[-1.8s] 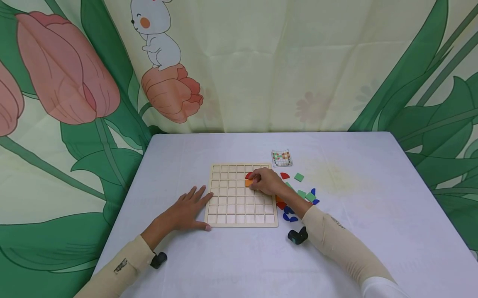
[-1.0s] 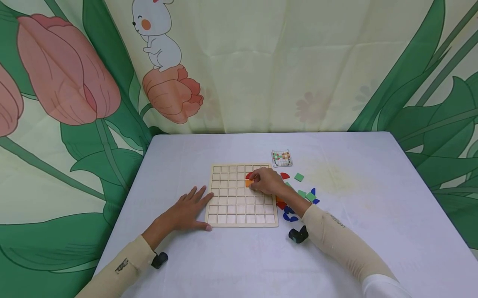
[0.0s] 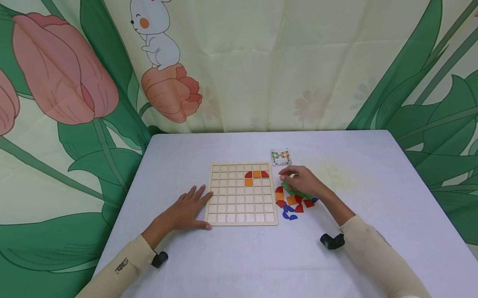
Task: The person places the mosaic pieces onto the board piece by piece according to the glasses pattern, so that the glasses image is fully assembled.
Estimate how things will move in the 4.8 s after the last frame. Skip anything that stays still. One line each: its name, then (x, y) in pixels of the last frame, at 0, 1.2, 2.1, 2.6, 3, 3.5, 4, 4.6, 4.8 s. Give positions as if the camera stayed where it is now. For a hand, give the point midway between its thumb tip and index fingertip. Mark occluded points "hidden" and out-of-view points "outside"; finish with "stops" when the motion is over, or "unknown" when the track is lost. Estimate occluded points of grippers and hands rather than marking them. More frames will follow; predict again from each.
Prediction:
red quarter-circle tile: hidden (283, 173) (282, 175) (278, 171) (273, 174) (267, 177) (264, 180) (262, 184) (259, 185)
right hand: (282, 177) (286, 172) (284, 178) (279, 175) (272, 178) (267, 181) (264, 184) (262, 185) (259, 187)

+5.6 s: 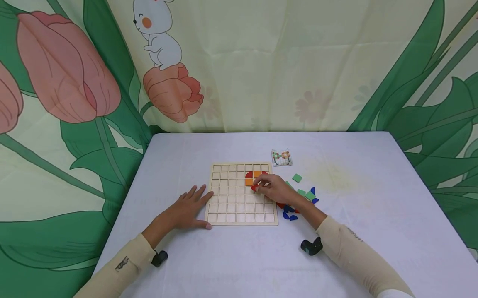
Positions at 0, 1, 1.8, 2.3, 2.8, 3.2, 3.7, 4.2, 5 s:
right hand: (257, 189) (251, 192) (254, 191) (259, 189) (278, 190) (281, 197) stops

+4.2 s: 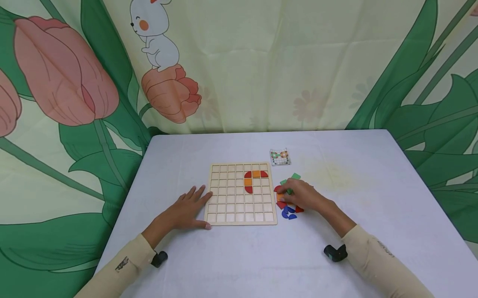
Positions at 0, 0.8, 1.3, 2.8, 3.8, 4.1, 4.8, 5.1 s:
orange square tile: (280, 197) (281, 196) (279, 191) (271, 189) (259, 189) stops
right hand: (282, 198) (282, 198) (279, 192) (271, 191) (262, 191) stops

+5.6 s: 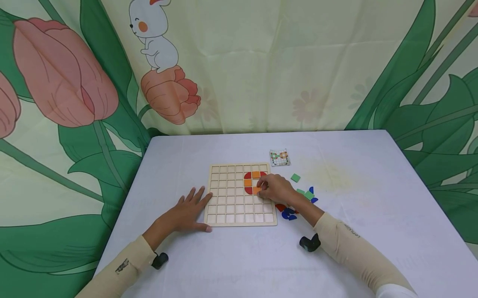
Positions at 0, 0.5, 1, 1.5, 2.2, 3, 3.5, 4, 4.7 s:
red quarter-circle tile: (281, 208) (281, 208) (281, 208) (281, 208) (279, 207) (279, 204) (281, 198) (279, 195) (275, 190)
right hand: (260, 193) (264, 190) (277, 193) (286, 199) (282, 206) (280, 209) (279, 203) (276, 200) (273, 195)

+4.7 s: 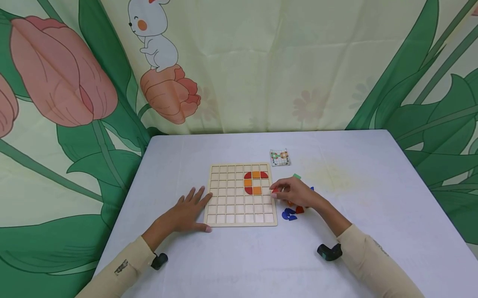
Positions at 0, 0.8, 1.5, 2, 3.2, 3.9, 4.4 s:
red quarter-circle tile: (276, 190) (270, 189) (267, 189) stops
right hand: (273, 195) (270, 193) (267, 190) (267, 191) (270, 188) (286, 193) (291, 203)

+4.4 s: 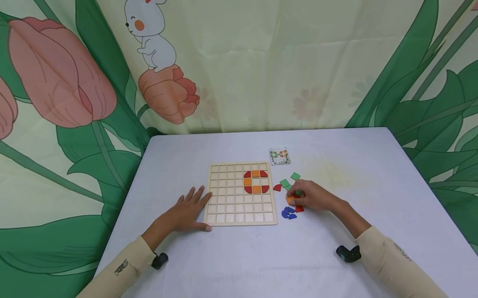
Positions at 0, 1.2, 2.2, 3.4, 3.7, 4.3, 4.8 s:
orange square tile: (291, 199) (289, 197) (274, 188) (265, 181) stops
right hand: (291, 202) (287, 199) (277, 189) (267, 182) stops

